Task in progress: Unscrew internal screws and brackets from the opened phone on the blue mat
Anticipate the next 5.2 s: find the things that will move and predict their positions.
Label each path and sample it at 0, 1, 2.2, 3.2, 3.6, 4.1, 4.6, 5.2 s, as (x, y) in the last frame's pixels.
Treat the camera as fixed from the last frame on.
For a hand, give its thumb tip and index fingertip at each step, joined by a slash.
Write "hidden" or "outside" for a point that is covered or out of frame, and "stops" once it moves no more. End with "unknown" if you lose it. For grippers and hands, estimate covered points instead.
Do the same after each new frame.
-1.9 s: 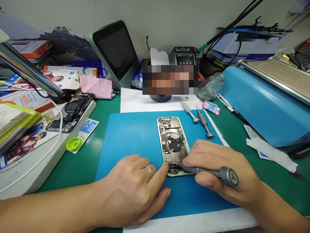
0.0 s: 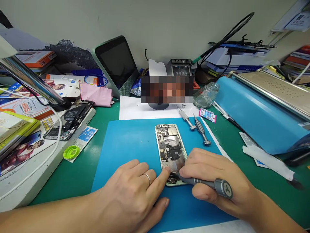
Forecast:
gray precision screwdriver: (203, 183) (203, 182) (203, 179) (203, 179) (203, 180) (208, 175) (254, 159) (220, 150)
left hand: (168, 195)/(171, 171) (165, 194)/(168, 172) (165, 194)/(168, 175) (166, 198)/(168, 177) (166, 199)/(168, 177) (168, 202)/(171, 191) (170, 210)/(167, 204) (171, 209)/(155, 207)
right hand: (196, 196)/(179, 180) (197, 197)/(180, 179) (195, 188)/(182, 174) (194, 190)/(182, 176) (193, 190)/(181, 176) (206, 190)/(186, 171) (304, 167)/(241, 141) (207, 151)/(235, 119)

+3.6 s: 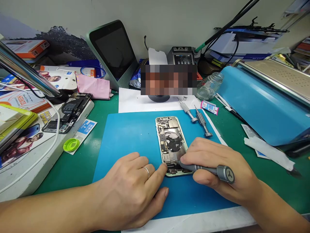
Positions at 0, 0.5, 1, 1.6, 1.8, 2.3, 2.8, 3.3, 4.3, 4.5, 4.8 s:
gray precision screwdriver: (205, 170) (211, 165) (263, 148) (225, 140) (205, 136) (158, 138) (167, 127) (169, 125) (166, 125) stops
left hand: (167, 188)/(169, 167) (168, 191)/(172, 180) (170, 198)/(167, 193) (172, 197)/(156, 195) (173, 198)/(156, 194) (176, 204)/(162, 188) (173, 204)/(163, 186) (173, 197)/(158, 191) (171, 195)/(156, 194) stops
right hand: (195, 179)/(182, 166) (208, 179)/(187, 161) outside/(248, 129) (210, 141)/(244, 105) (191, 138)/(191, 121) (155, 141)/(143, 129) (163, 134)/(156, 113) (164, 130)/(162, 114) (162, 131)/(159, 116) stops

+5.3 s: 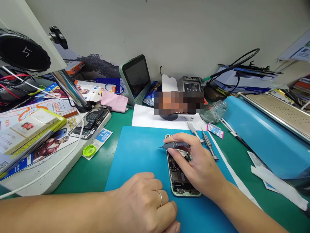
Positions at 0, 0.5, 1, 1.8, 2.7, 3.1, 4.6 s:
gray precision screwdriver: (176, 145) (176, 146) (210, 153) (211, 175) (207, 175) stops
left hand: (179, 216)/(163, 214) (177, 218)/(163, 215) (170, 191)/(171, 196) (169, 177)/(171, 180) (169, 176)/(172, 180) (167, 175)/(171, 181) (167, 175)/(167, 182)
right hand: (171, 148)/(169, 138) (171, 149)/(170, 138) (199, 156)/(210, 135) (202, 175)/(219, 159) (200, 176)/(215, 160) stops

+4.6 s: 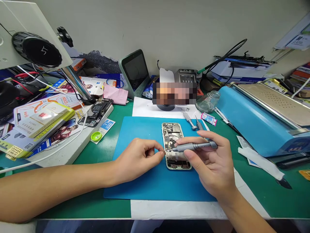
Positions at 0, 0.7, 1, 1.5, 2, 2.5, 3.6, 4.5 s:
right hand: (188, 150)/(198, 134) (187, 150)/(198, 135) (186, 150)/(197, 134) (187, 150)/(197, 134) (187, 150)/(198, 135) (187, 150)/(198, 134) (186, 151)/(196, 135) (184, 150)/(198, 125)

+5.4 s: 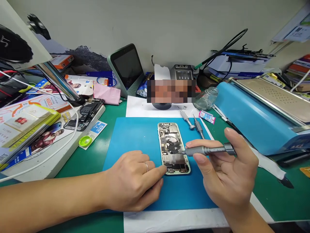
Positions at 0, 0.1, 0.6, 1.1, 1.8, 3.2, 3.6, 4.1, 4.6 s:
gray precision screwdriver: (207, 150) (206, 153) (185, 158) (181, 158) (179, 158) (173, 160) (173, 160) (175, 158) (187, 155)
left hand: (161, 177)/(167, 173) (162, 179)/(167, 172) (162, 180)/(163, 176) (161, 180)/(162, 176) (161, 180)/(161, 178) (162, 180)/(166, 173) (162, 180)/(166, 174) (163, 182)/(166, 177) (162, 178)/(168, 169)
right hand: (195, 153)/(226, 130) (192, 156)/(220, 132) (176, 162)/(178, 145) (175, 161)/(176, 143) (174, 163)/(179, 147) (180, 158)/(167, 149) (180, 161)/(168, 150) (176, 163)/(175, 145) (182, 160)/(190, 140)

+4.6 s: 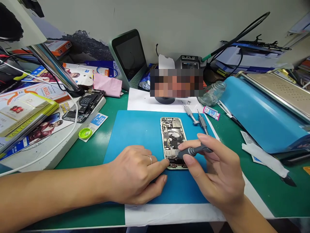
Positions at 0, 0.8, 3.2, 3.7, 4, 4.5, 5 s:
gray precision screwdriver: (194, 151) (189, 151) hidden (190, 155) (192, 149) (206, 134) (218, 125)
left hand: (166, 173)/(171, 164) (165, 173)/(166, 163) (165, 175)/(171, 164) (165, 173)/(172, 158) (166, 172)/(172, 157) (168, 176)/(173, 156) (173, 176)/(175, 155)
right hand: (186, 156)/(200, 135) (183, 156)/(190, 135) unknown

